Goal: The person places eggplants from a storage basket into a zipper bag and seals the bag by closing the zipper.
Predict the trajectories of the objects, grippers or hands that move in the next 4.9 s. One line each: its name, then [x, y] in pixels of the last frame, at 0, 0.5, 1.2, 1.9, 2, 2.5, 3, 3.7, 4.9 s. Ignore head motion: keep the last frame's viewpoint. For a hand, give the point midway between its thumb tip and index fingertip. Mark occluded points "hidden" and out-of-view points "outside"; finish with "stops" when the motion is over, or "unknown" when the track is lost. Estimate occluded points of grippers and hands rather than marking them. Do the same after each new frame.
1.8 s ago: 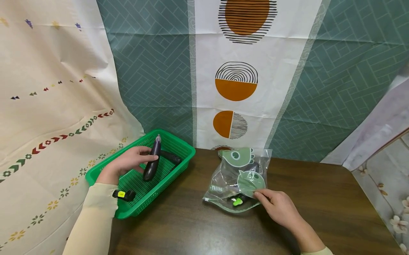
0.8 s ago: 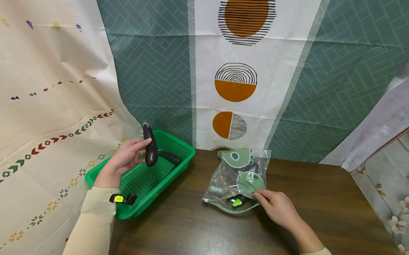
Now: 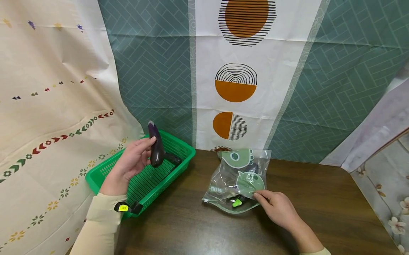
purple eggplant: [156, 145] [166, 150] [180, 160] [195, 174] [198, 176] [208, 187] [215, 197] [222, 204] [232, 207]
left hand: [155, 141] [166, 145] [182, 157] [198, 170] [201, 173] [211, 185] [219, 194] [223, 204] [227, 212]

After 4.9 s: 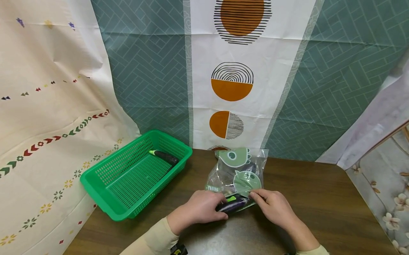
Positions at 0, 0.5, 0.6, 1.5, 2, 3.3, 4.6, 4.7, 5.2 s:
purple eggplant: [229, 206] [231, 206] [231, 206] [231, 206] [232, 207] [237, 206] [244, 198] [244, 198] [246, 194]
left hand: [224, 211] [225, 214] [226, 214] [227, 210] [227, 212] [227, 221] [237, 213] [237, 212] [242, 211]

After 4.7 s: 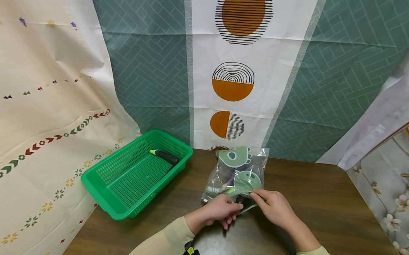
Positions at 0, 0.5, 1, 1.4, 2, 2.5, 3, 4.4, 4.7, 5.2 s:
purple eggplant: [244, 198] [247, 194] [248, 190] [250, 186] stops
left hand: [238, 212] [243, 211] [243, 208] [239, 210] [227, 194] [213, 171] [197, 158] [170, 153] [169, 159] [166, 169]

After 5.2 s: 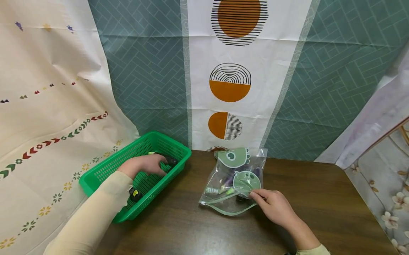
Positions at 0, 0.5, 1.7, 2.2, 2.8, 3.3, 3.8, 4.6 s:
dark eggplant with green stem: hidden hidden [155, 181] [157, 178] [158, 177] [161, 173] [163, 165] [165, 154]
left hand: [165, 170] [164, 174] [165, 175] [162, 172] [162, 170] [163, 166] [163, 159] [162, 147]

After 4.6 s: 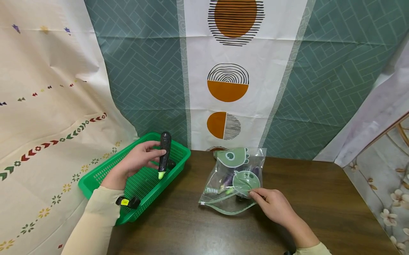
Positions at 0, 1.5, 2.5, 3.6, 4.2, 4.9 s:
dark eggplant with green stem: [164, 154] [175, 150] [189, 164] [207, 179] [214, 189] [219, 197]
left hand: [161, 148] [173, 144] [187, 156] [206, 173] [215, 183] [223, 194]

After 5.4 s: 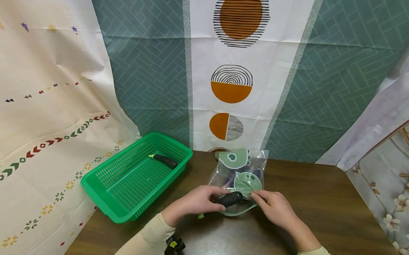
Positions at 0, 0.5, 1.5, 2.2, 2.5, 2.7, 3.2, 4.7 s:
dark eggplant with green stem: [222, 203] [225, 206] [228, 210] [226, 210] [228, 209] [230, 208] [233, 207] [237, 205]
left hand: [226, 202] [227, 208] [225, 216] [223, 214] [225, 213] [228, 211] [228, 214] [232, 210]

